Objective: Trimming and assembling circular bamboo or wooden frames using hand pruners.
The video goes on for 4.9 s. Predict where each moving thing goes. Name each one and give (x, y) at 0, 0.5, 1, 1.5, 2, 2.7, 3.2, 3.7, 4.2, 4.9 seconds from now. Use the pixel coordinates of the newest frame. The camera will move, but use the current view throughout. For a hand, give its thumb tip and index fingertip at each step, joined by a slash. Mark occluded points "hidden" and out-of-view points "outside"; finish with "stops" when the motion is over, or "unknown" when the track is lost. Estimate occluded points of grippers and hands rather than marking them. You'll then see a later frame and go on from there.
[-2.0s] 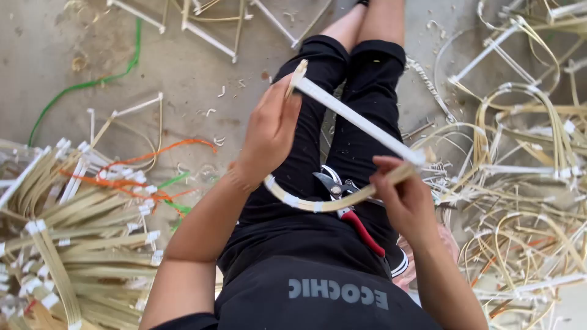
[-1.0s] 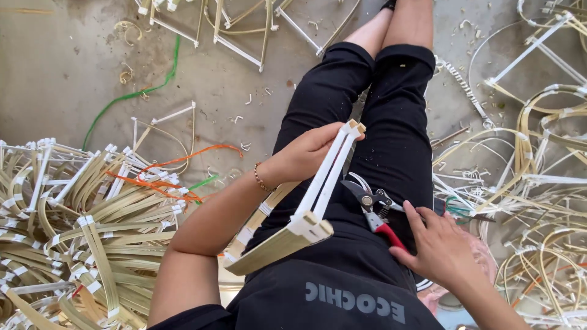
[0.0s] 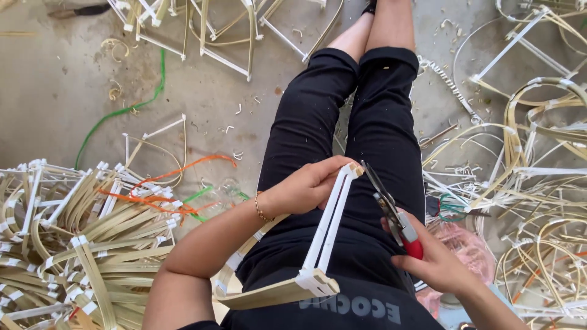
U-shaped bamboo frame with white crossbar: (289, 243) (302, 247) (296, 231) outside (282, 9) stops
U-shaped bamboo frame with white crossbar: hidden hidden (582, 128) (582, 128) (582, 128) (435, 193) (391, 115) (405, 115) (377, 107) (418, 127)
red-handled pruning shears: (394, 215) (391, 215) (381, 207) (367, 216) stops
dark grey cloth: (431, 205) (431, 205) (431, 205) (431, 205) (431, 205) hidden hidden hidden (416, 198) (403, 158)
left hand: (344, 180)/(363, 167) (348, 185)/(361, 176) (345, 181)/(354, 178) (173, 35)/(171, 41) (305, 120)/(287, 88) (395, 144)/(409, 127) (340, 118)/(350, 104) (349, 126)/(355, 110) (363, 152)/(378, 140) (360, 168)/(382, 153)
right hand: (397, 261)/(392, 210) (390, 258)/(389, 200) (381, 233)/(380, 204) (378, 243)/(387, 201) (422, 189)/(424, 184) (496, 246)/(481, 221) (419, 185)/(425, 154) (405, 186)/(418, 159) (417, 202)/(426, 190) (392, 149)/(397, 144)

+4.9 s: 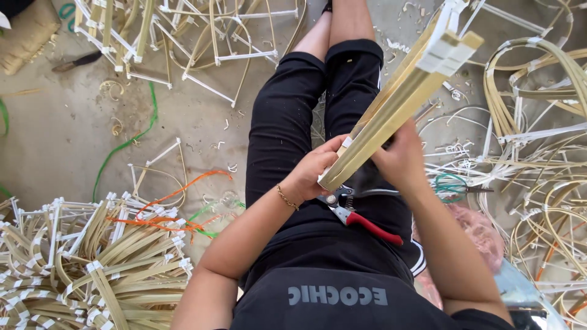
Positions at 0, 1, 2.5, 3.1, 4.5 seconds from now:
U-shaped bamboo frame with white crossbar: (399, 105) (402, 96) (403, 90) (399, 103) (388, 160)
dark grey cloth: (387, 142) (409, 72) (371, 146) (399, 95) (353, 112)
left hand: (341, 163)/(362, 143) (342, 166)/(355, 148) (333, 150)/(349, 138) (335, 171)/(349, 147) (342, 153)/(349, 132)
right hand: (372, 136)/(377, 130) (396, 67)/(412, 63) (364, 124)/(358, 117) (398, 88)/(398, 83) (360, 102)/(367, 94)

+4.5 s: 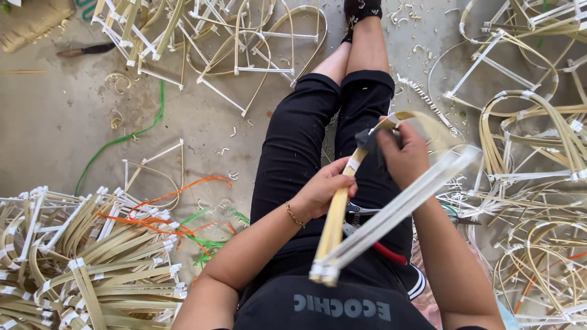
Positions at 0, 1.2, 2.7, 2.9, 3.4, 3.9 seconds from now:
U-shaped bamboo frame with white crossbar: (390, 192) (366, 153) (286, 233) (288, 254) (304, 273) (303, 253)
red-handled pruning shears: (365, 231) (365, 231) (394, 233) (407, 219) (388, 231) (375, 216)
dark grey cloth: (370, 142) (444, 217) stops
left hand: (354, 178)/(362, 160) (286, 156)/(295, 139) (320, 166)/(338, 161) (335, 191)/(352, 188) (343, 202)/(355, 204) (341, 196)/(353, 197)
right hand: (377, 134)/(384, 128) (419, 166)/(405, 153) (414, 254)/(419, 223) (398, 268)/(399, 248) (391, 274)/(383, 216) (378, 247)/(379, 216)

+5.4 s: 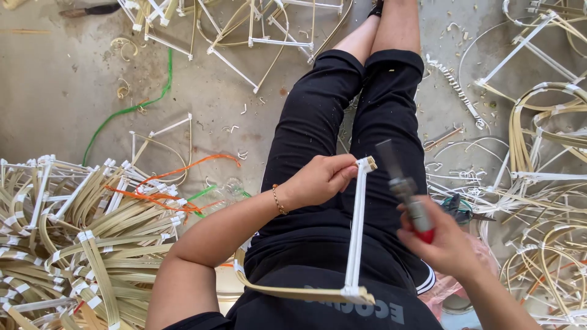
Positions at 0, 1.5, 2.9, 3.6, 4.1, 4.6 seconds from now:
U-shaped bamboo frame with white crossbar: (307, 238) (305, 223) (243, 56) stops
U-shaped bamboo frame with white crossbar: (550, 133) (550, 133) (499, 122) (411, 121) (435, 165) (464, 198)
red-handled pruning shears: (408, 197) (395, 193) (370, 214) stops
left hand: (356, 169)/(355, 174) (359, 179)/(372, 178) (329, 126)/(318, 107) (331, 128)/(344, 110) (340, 164)/(340, 131) (366, 198)/(362, 162)
right hand: (404, 231)/(408, 204) (394, 218)/(397, 199) (561, 165)/(567, 155) (410, 209)/(401, 175) (428, 178)/(430, 171) (421, 174)/(426, 155)

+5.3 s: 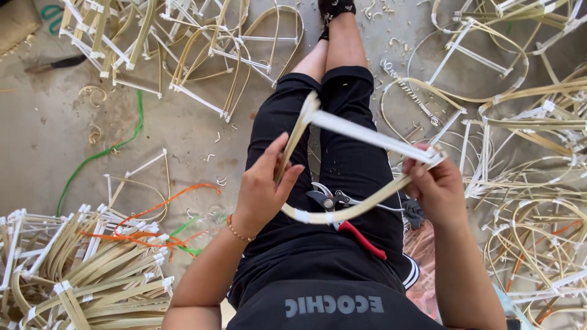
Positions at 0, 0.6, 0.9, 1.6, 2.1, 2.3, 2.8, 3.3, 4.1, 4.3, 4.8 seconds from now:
U-shaped bamboo frame with white crossbar: (350, 165) (345, 180) (240, 84) (207, 84) stops
U-shaped bamboo frame with white crossbar: (422, 115) (422, 115) (422, 115) (415, 108) (331, 186) (324, 184) (329, 186) (319, 186) (360, 164) (372, 141) (398, 184)
left hand: (299, 167)/(286, 137) (276, 139)/(275, 110) (196, 81)/(189, 82) (277, 139)/(261, 112) (279, 131)/(293, 127) (272, 144)/(280, 131) (281, 147)/(286, 144) (274, 145)/(286, 139) (313, 173)/(322, 165) (286, 171)/(292, 156) (308, 216)/(301, 187)
right hand: (421, 166)/(418, 149) (389, 200)/(393, 167) (440, 143)/(451, 119) (378, 136)/(383, 129) (364, 206)/(379, 203) (369, 207)/(370, 189) (375, 206)/(374, 189) (357, 223)/(355, 202) (399, 219)/(404, 178) (465, 183)/(468, 151) (426, 164)/(427, 150)

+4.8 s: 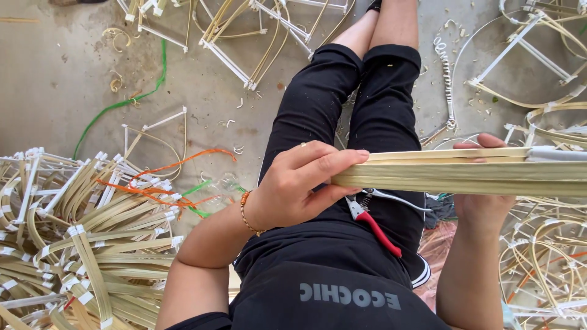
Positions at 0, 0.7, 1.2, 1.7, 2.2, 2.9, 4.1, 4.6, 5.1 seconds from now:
U-shaped bamboo frame with white crossbar: (459, 171) (432, 171) (429, 216) (394, 150) (412, 146) (409, 123) (389, 113) (392, 98) (384, 107)
dark grey cloth: (440, 209) (440, 209) (434, 204) (430, 200) (460, 193) (346, 149) (377, 121) (399, 115) (429, 89)
left hand: (355, 187)/(360, 154) (338, 170)/(342, 146) (370, 207)/(388, 180) (346, 160)/(359, 151) (353, 167)/(366, 160) (348, 150)/(367, 140) (342, 155)/(333, 166) (342, 147)/(353, 149) (345, 163)/(353, 156)
right hand: (480, 158)/(483, 143) (455, 165)/(461, 153) (449, 161)/(445, 147) (429, 203)/(459, 204) (477, 199)/(485, 195) (372, 128)/(374, 137) (385, 108)/(403, 117) (381, 110)/(384, 108) (402, 91)/(441, 72)

